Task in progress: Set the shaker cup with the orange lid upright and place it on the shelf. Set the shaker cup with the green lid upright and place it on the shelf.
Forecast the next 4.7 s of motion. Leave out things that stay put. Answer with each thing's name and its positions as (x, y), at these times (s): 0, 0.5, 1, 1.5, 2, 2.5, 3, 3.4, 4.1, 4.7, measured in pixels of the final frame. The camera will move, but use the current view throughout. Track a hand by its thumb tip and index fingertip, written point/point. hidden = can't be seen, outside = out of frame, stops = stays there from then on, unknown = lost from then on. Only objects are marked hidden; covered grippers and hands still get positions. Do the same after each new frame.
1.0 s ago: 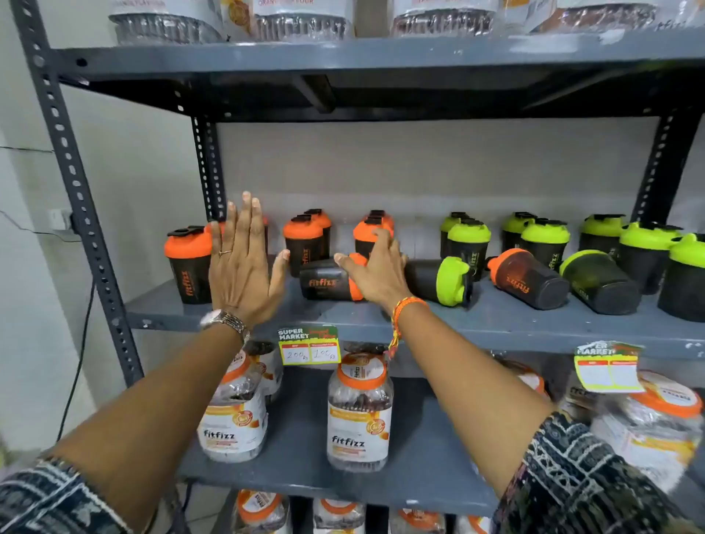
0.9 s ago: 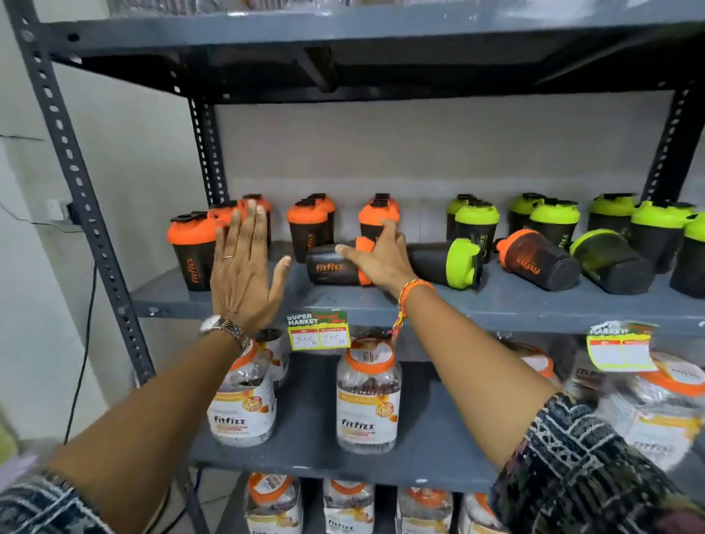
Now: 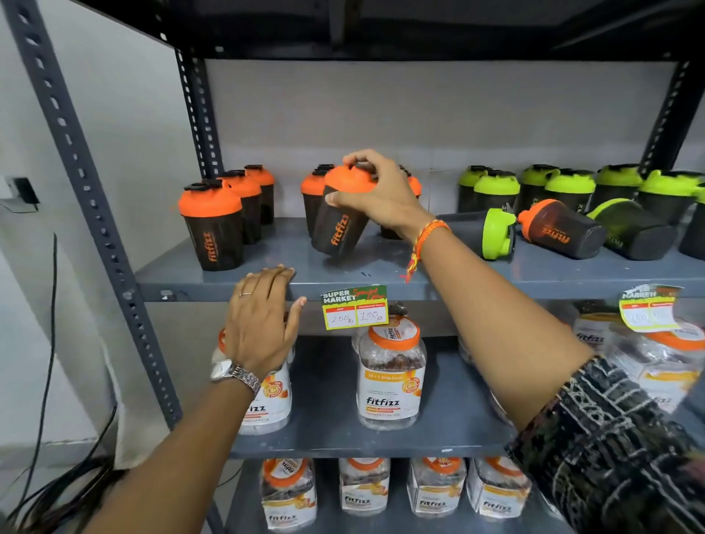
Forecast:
black shaker cup with orange lid: (342, 211) (315, 229) stops
black shaker cup with green lid: (479, 235) (479, 235) (479, 235) (474, 233) (490, 217) (529, 217) (531, 223) stops
black shaker cup with orange lid: (563, 229) (563, 229) (563, 229) (563, 229) (563, 229) (563, 229) (563, 229) (567, 230) (636, 204) (464, 196)
left hand: (297, 298)/(286, 276) (298, 297)/(286, 276) (283, 291)/(284, 277) (437, 288)/(431, 265) (484, 306)/(467, 273) (480, 306)/(469, 276) (479, 306)/(467, 277) (485, 305)/(470, 277) (489, 308)/(473, 277) (448, 306)/(432, 277)
right hand: (330, 200)/(343, 171) (291, 229)/(299, 187) (369, 190)/(402, 156) (481, 262)/(505, 198) (491, 236)/(510, 187) (520, 204)/(530, 166) (567, 179)/(580, 155) (551, 220)/(580, 209) (634, 196)/(651, 207) (453, 222)/(451, 191)

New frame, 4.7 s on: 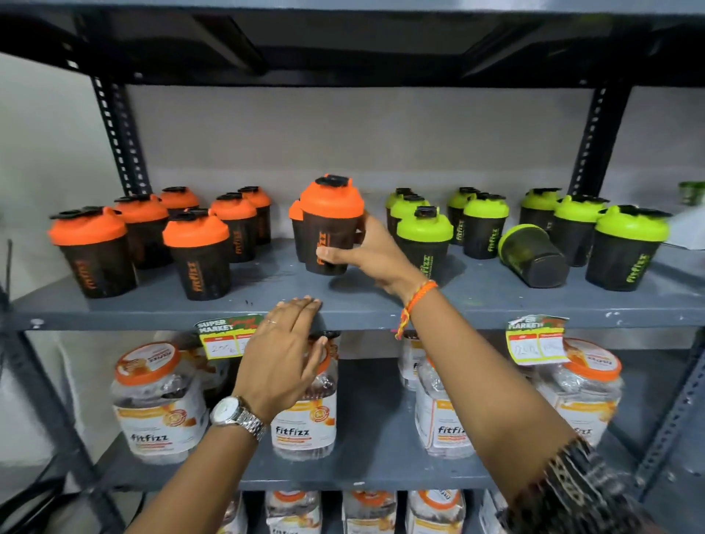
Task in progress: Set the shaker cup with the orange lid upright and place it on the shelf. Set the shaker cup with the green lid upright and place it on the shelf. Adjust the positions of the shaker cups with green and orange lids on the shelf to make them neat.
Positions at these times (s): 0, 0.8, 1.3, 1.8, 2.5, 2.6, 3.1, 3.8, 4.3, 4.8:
black shaker cup with green lid: (424, 244) (424, 244) (424, 244) (424, 244) (424, 244) (424, 244) (424, 244) (423, 227) (432, 248) (431, 248)
black shaker cup with orange lid: (331, 226) (311, 251) stops
black shaker cup with green lid: (533, 255) (533, 255) (533, 255) (539, 260) (518, 243) (521, 242) (521, 249) (512, 228) (521, 249) (525, 249)
left hand: (321, 337)/(314, 305) (319, 337)/(314, 305) (398, 332)/(383, 303) (419, 333)/(401, 304) (420, 332)/(403, 302) (421, 332)/(403, 303) (424, 288)/(394, 265) (423, 269)/(406, 235) (423, 288)/(419, 257) (423, 289)/(413, 251)
right hand: (313, 253)/(334, 219) (313, 286)/(327, 244) (498, 237)/(537, 228) (522, 251)/(546, 257) (513, 269)/(510, 248) (515, 269)/(514, 247) (515, 280)/(506, 252) (514, 263)/(514, 232) (523, 285)/(524, 255) (534, 294)/(531, 258)

